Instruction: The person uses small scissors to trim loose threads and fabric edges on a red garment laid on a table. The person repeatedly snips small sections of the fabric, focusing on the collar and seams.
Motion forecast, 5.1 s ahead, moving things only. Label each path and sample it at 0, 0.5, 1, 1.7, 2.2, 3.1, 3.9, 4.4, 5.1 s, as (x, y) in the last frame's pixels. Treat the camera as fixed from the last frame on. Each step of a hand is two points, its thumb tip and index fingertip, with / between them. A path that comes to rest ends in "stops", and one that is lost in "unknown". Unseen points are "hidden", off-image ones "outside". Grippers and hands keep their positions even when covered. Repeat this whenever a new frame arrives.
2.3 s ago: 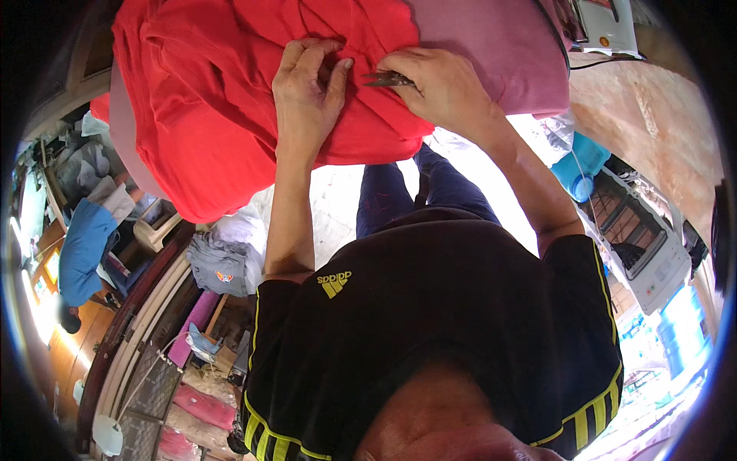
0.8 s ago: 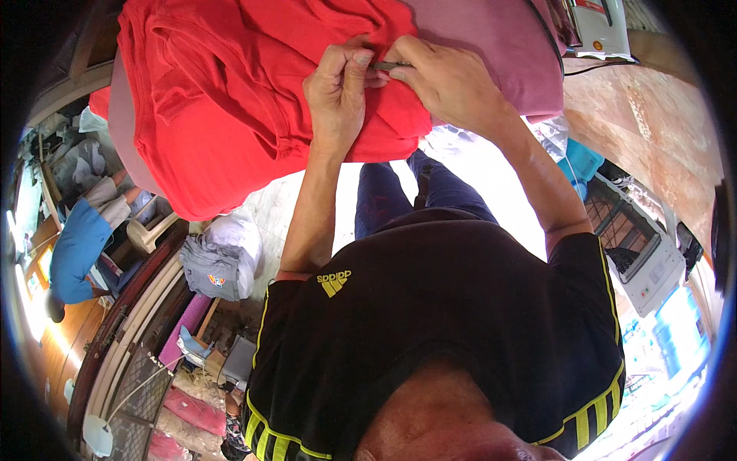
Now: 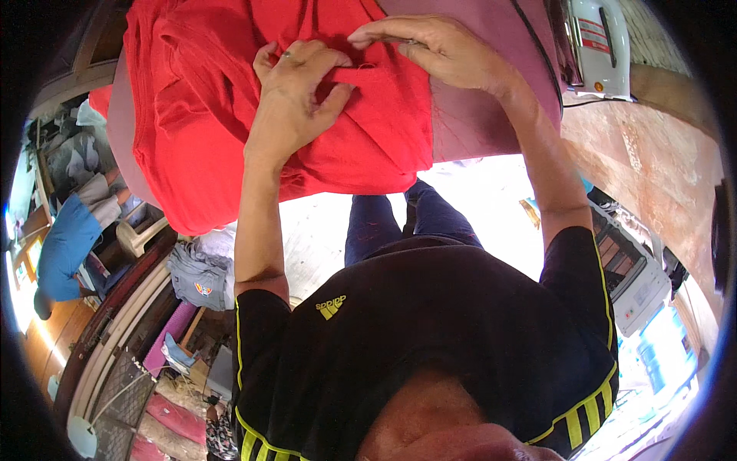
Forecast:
red garment: (271, 101) (262, 119) (270, 119) (263, 123) (263, 124) (259, 128) (264, 129) stops
small dark thread scissors: (394, 40) (393, 32) (399, 50) (387, 49) (373, 60) (379, 49) (392, 47) (391, 64) (396, 52)
left hand: (343, 85)/(345, 61) (338, 82)/(346, 71) (351, 79)/(356, 76) (337, 73)/(337, 58) (337, 66)/(339, 57) (335, 63)/(337, 58) (366, 159)/(365, 143) (334, 80)/(334, 77) (391, 99)/(384, 84)
right hand: (401, 49)/(363, 37) (388, 42)/(378, 30) (395, 65)/(389, 45) (391, 61)/(386, 47) (380, 68)/(380, 54) (385, 57)/(381, 49) (385, 65)/(374, 45) (391, 71)/(382, 53) (384, 62)/(378, 45)

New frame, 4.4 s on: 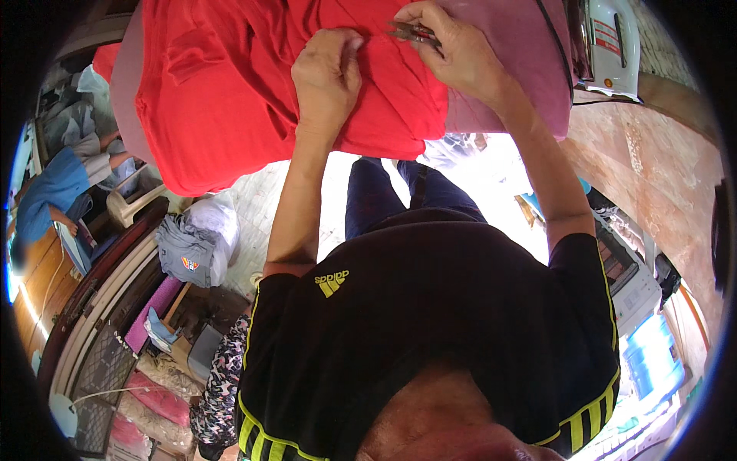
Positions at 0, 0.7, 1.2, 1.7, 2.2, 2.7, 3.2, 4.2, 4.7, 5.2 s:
small dark thread scissors: (415, 33) (422, 22) (426, 58) (448, 46) (419, 39) (439, 46) (416, 43) (429, 44) (424, 39) (405, 50)
left hand: (356, 42)/(356, 39) (411, 66)/(405, 51) (377, 55)/(380, 55) (405, 97)/(402, 86) (367, 68)/(366, 56) (389, 71)/(391, 57) (373, 51)/(374, 46) (388, 60)/(389, 48) (389, 66)/(393, 52) (381, 57)/(380, 47)
right hand: (414, 40)/(407, 22) (409, 30)/(404, 13) (426, 66)/(413, 47) (438, 57)/(430, 37) (426, 41)/(415, 33) (430, 50)/(419, 39) (425, 55)/(415, 36) (432, 55)/(421, 38) (428, 50)/(419, 33) (417, 59)/(406, 42)

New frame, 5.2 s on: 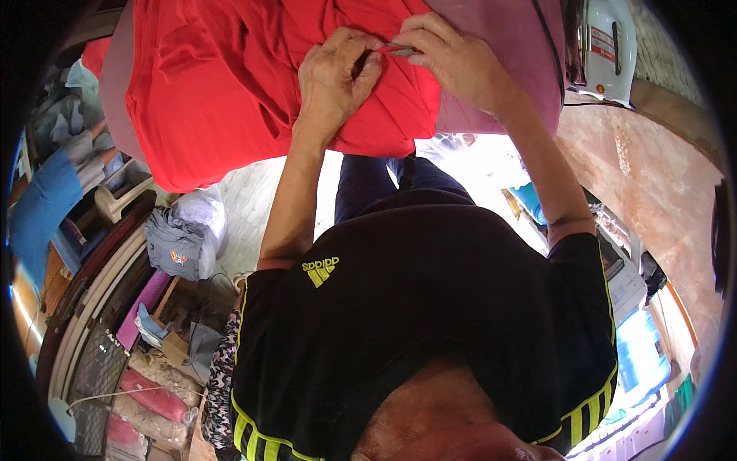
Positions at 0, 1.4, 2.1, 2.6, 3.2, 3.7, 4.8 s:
small dark thread scissors: (401, 50) (415, 58) (432, 68) (432, 63) (432, 42) (409, 27) (411, 42)
left hand: (377, 56)/(376, 46) (367, 63)/(359, 68) (385, 66)/(384, 56) (393, 75)/(380, 61) (380, 66)/(377, 56) (381, 62)/(376, 52) (381, 165)/(378, 158)
right hand: (412, 58)/(402, 42) (408, 67)/(399, 49) (414, 71)/(408, 58) (411, 69)/(403, 48) (402, 50)/(396, 39) (412, 38)/(405, 20) (394, 46)/(378, 27)

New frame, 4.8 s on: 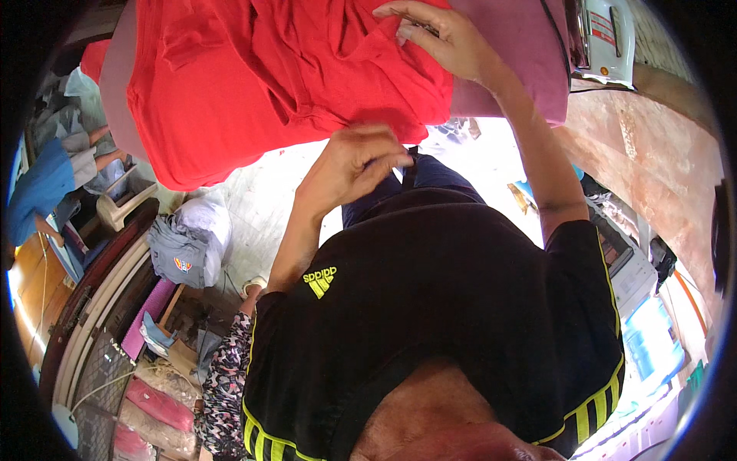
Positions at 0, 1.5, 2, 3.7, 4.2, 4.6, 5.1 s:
small dark thread scissors: (419, 28) (408, 58) (400, 51) (395, 54) (382, 52) stops
left hand: (394, 153)/(391, 145) (358, 65)/(363, 42) (358, 65)/(360, 35) (360, 60)/(360, 49) (358, 57)/(359, 48) stops
right hand: (402, 33)/(386, 14) (400, 65)/(397, 46) (394, 61)/(389, 37) (393, 65)/(390, 49) (379, 64)/(375, 46) (382, 59)/(375, 45) (376, 59)/(371, 45)

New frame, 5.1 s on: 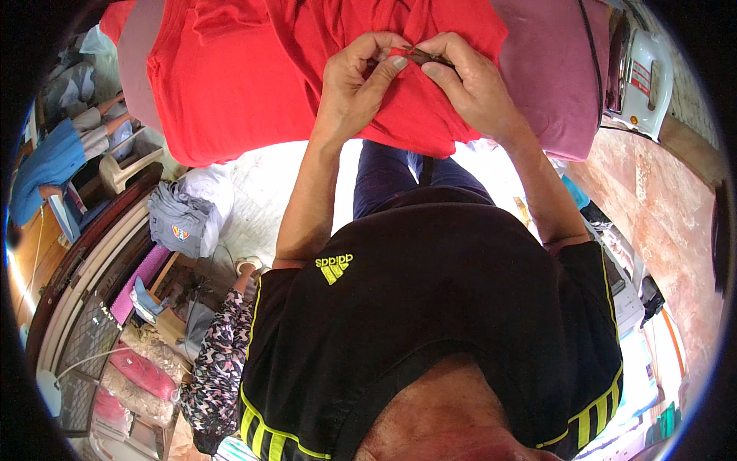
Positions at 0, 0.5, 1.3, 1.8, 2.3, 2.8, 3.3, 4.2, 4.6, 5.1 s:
red garment: (309, 65) (309, 65) (312, 64) (307, 61) (304, 55) (298, 58) (294, 41) (336, 18) (348, 16) (354, 11)
small dark thread scissors: (426, 58) (455, 48) (440, 86) (452, 78) (439, 71) (422, 74) (440, 66) (490, 87) (524, 111) (533, 78)
left hand: (403, 58)/(405, 48) (403, 68)/(406, 45) (394, 87)/(394, 84) (412, 80)/(401, 72) (404, 62)/(399, 57) (404, 63)/(396, 59) (398, 77)/(393, 65) (458, 71)/(473, 61) (466, 66)/(482, 50) (483, 72)/(500, 58)
right hand: (423, 67)/(420, 51) (449, 59)/(442, 45) (450, 84)/(430, 67) (441, 82)/(436, 65) (435, 79)/(438, 65) (424, 83)/(427, 71) (414, 69)/(417, 35) (492, 85)/(505, 78) (524, 99)/(535, 94) (531, 89)/(537, 81)

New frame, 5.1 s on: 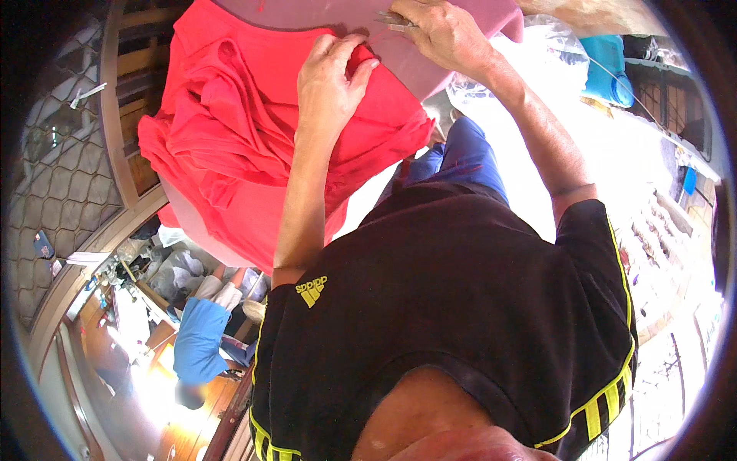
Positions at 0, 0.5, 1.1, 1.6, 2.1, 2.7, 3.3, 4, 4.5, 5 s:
red garment: (267, 129) (267, 126) (264, 122) (248, 119) (251, 130) (252, 133) (268, 149) (271, 156) (278, 160) (275, 166)
small dark thread scissors: (396, 20) (393, 50) (421, 38) (490, 15) (327, 12) outside (313, 37) (308, 45) (305, 73) (314, 58)
left hand: (373, 61)/(365, 41) (349, 42)/(352, 48) (350, 27)/(349, 33) (469, 106)/(471, 94) (298, 54)/(296, 37) (314, 50)/(309, 40) (283, 117)/(272, 111) (315, 88)/(311, 78) (292, 99)/(289, 92) (287, 95)/(282, 86)
right hand: (407, 27)/(401, 17) (393, 58)/(393, 38) (424, 37)/(417, 26) (462, 10)/(461, 0) (324, 30)/(305, 29) (334, 10)/(321, 11) (310, 50)/(304, 51) (316, 49)/(298, 53) (315, 73)/(302, 63) (317, 62)/(307, 59)

